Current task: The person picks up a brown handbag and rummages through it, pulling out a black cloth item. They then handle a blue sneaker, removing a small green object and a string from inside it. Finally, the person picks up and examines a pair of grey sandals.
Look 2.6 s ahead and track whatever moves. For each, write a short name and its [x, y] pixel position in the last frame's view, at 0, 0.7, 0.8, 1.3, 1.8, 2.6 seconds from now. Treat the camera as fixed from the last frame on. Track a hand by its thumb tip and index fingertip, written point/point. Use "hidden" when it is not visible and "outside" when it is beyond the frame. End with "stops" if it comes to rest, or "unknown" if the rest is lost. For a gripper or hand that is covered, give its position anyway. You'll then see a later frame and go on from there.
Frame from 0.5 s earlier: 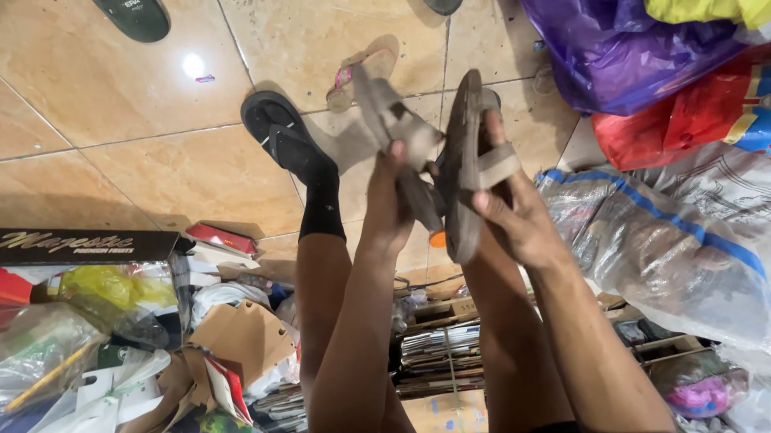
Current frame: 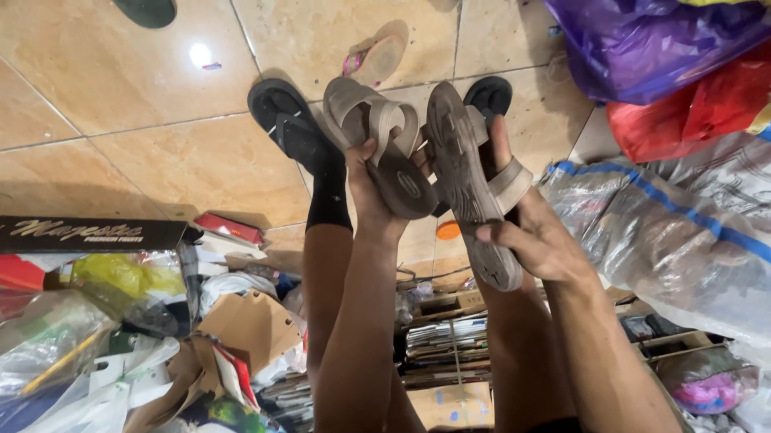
grey sandal: [379, 147] [365, 139] [363, 140] [373, 134] [379, 124] [396, 109]
grey sandal: [473, 184] [489, 169] [498, 167] [443, 153] [446, 181] [486, 194]
left hand: [367, 142]/[399, 128] [329, 140]/[389, 112] [325, 141]/[388, 111] [361, 137]/[400, 122] [404, 157]/[420, 145] [408, 143]/[430, 119]
right hand: [486, 241]/[501, 124] [530, 166]/[508, 113] [535, 153]/[508, 111] [440, 225]/[436, 147] [432, 269]/[420, 200] [517, 258]/[522, 220]

